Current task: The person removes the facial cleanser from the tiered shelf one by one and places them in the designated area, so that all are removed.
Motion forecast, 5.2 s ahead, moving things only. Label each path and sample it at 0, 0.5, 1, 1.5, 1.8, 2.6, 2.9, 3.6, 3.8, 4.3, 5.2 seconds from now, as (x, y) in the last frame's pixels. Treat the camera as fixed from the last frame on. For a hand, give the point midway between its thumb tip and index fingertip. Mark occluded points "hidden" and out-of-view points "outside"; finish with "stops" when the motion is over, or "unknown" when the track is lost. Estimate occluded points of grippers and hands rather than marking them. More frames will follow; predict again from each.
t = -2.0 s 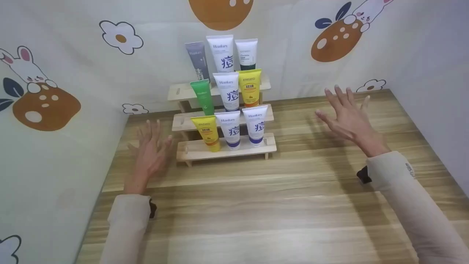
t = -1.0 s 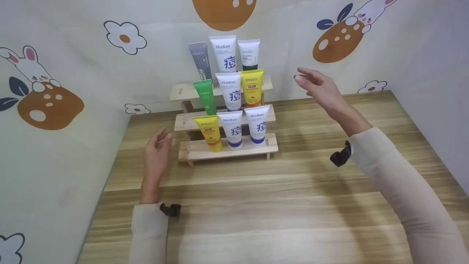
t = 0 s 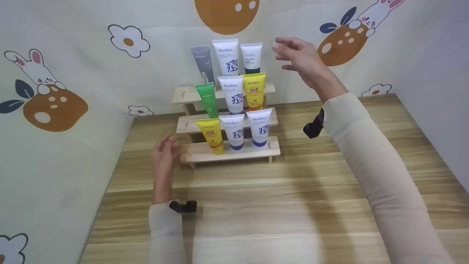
white and dark green tube: (253, 64) (253, 64) (252, 64) (252, 64) (253, 64) (272, 61) (284, 63) (294, 89) (296, 97) (297, 110) (298, 122)
left hand: (169, 138) (174, 135) (173, 142) (180, 154) stops
right hand: (272, 45) (258, 46) (249, 53) (251, 53) (252, 53) (271, 45) (283, 46) (295, 74) (295, 82) (295, 96) (297, 109)

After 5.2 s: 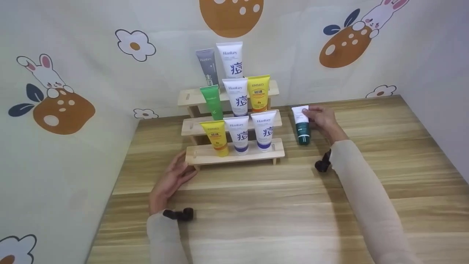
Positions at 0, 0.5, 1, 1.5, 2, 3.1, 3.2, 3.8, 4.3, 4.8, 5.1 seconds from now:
white and dark green tube: (302, 124) (301, 130) (300, 130) stops
white tube with blue band: (232, 66) (232, 66) (232, 66) (232, 66) (232, 66) (232, 66) (232, 66) (232, 66) (232, 66) (235, 65) (249, 59)
right hand: (301, 111) (299, 120) (300, 122) (300, 123) (302, 128) (268, 60) (262, 57) (240, 54) (234, 57) (236, 55) (249, 47)

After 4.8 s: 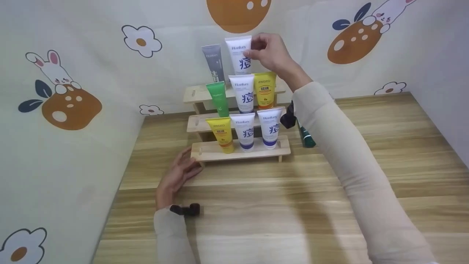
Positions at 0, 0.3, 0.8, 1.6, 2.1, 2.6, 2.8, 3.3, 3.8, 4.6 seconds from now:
white tube with blue band: (241, 61) (255, 55) (282, 45) (322, 54) (324, 75) (322, 94) (326, 101) (329, 119) (330, 126) (326, 122)
right hand: (242, 50) (256, 43) (286, 30) (326, 37) (324, 58) (324, 76) (326, 84) (330, 102) (329, 113) (326, 109)

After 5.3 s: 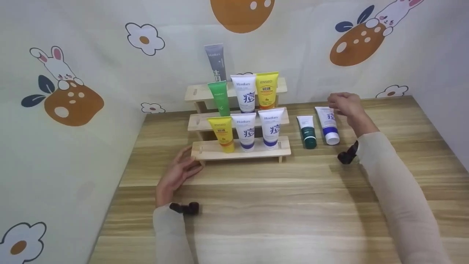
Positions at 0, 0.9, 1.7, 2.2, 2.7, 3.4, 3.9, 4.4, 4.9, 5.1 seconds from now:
gray tube: (218, 65) (218, 65) (218, 65) (218, 65) (218, 65) (233, 56) (266, 48) (299, 57) (321, 64) (328, 67)
right hand: (327, 98) (284, 51) (234, 46) (219, 53) (215, 58) (231, 48) (265, 37) (298, 43) (321, 51) (329, 53)

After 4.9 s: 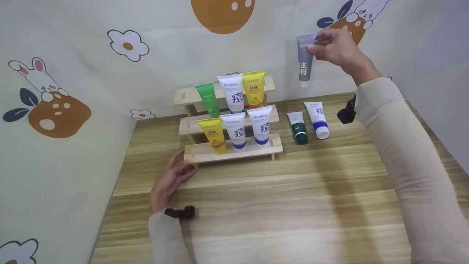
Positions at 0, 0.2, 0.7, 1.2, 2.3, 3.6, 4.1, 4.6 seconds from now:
gray tube: (306, 60) (313, 62) (334, 76) (339, 92) (338, 112) stops
right hand: (305, 47) (312, 49) (332, 61) (337, 77) (335, 99) (336, 109) (335, 103) (312, 77)

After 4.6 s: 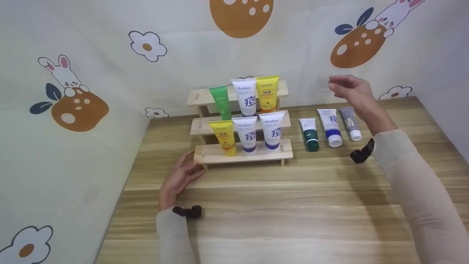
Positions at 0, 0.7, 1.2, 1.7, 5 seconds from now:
right hand: (327, 84) (286, 87) (271, 97) (267, 102) unknown

